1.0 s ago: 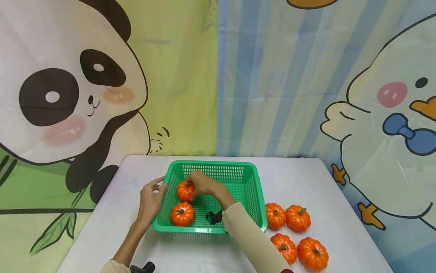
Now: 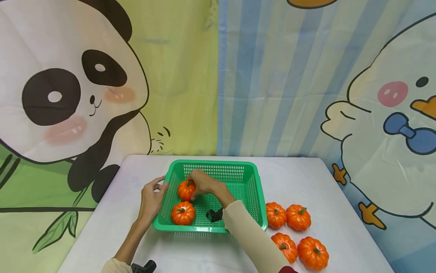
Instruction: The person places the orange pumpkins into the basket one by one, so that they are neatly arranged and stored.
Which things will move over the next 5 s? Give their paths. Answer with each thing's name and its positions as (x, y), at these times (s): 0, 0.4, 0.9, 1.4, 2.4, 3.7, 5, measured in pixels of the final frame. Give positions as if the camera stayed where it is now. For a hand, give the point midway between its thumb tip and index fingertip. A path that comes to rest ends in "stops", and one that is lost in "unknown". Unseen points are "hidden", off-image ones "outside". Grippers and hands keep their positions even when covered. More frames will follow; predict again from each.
right hand: (184, 194) (190, 186) (209, 178) (236, 179) (273, 201) (272, 216) (274, 211)

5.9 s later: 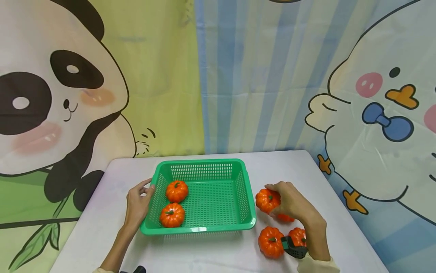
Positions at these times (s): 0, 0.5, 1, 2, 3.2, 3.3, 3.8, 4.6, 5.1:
small orange pumpkin: (268, 200) (268, 199) (268, 197) (255, 195) (233, 201) (233, 201) (226, 204) (212, 211) (207, 213)
right hand: (266, 204) (267, 202) (265, 201) (252, 197) (230, 204) (229, 204) (222, 207) (209, 214) (203, 216)

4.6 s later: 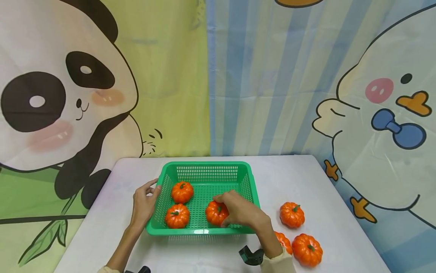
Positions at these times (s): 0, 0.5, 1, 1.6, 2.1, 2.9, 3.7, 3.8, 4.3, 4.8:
small orange pumpkin: (217, 213) (212, 215) (208, 215) (204, 217) stops
right hand: (214, 216) (208, 218) (205, 222) (200, 222) (199, 223) (201, 220) (213, 209) (217, 206) (243, 195) (269, 197)

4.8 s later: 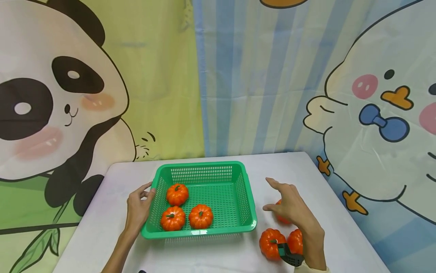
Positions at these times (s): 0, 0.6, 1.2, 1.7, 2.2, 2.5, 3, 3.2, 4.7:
small orange pumpkin: (283, 213) (283, 213) (283, 213) (283, 213) (287, 211) (287, 211) (286, 207) (286, 206) (277, 197)
right hand: (264, 195) (282, 203) (288, 207) (288, 210) (288, 212) (287, 212) (286, 209) (286, 207) (277, 200)

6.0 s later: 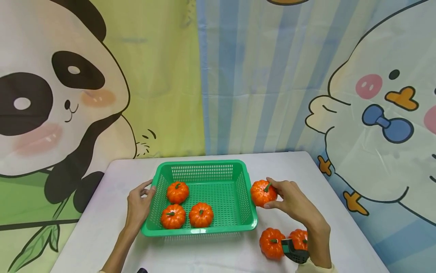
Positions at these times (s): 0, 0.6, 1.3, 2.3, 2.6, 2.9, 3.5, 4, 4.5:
small orange pumpkin: (264, 193) (251, 190) (234, 189) (217, 188) (213, 188) (210, 187) (206, 188) stops
right hand: (263, 194) (250, 190) (233, 189) (215, 189) (211, 187) (208, 188) (204, 189) (205, 192) (202, 194)

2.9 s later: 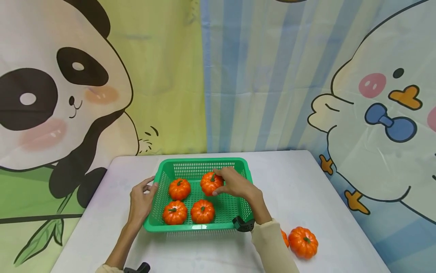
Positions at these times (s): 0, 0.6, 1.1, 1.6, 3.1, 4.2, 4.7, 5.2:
small orange pumpkin: (212, 184) (208, 185) (208, 185) (205, 187) stops
right hand: (210, 186) (206, 186) (206, 189) (204, 191) (202, 191) (214, 185) (227, 188) (248, 192)

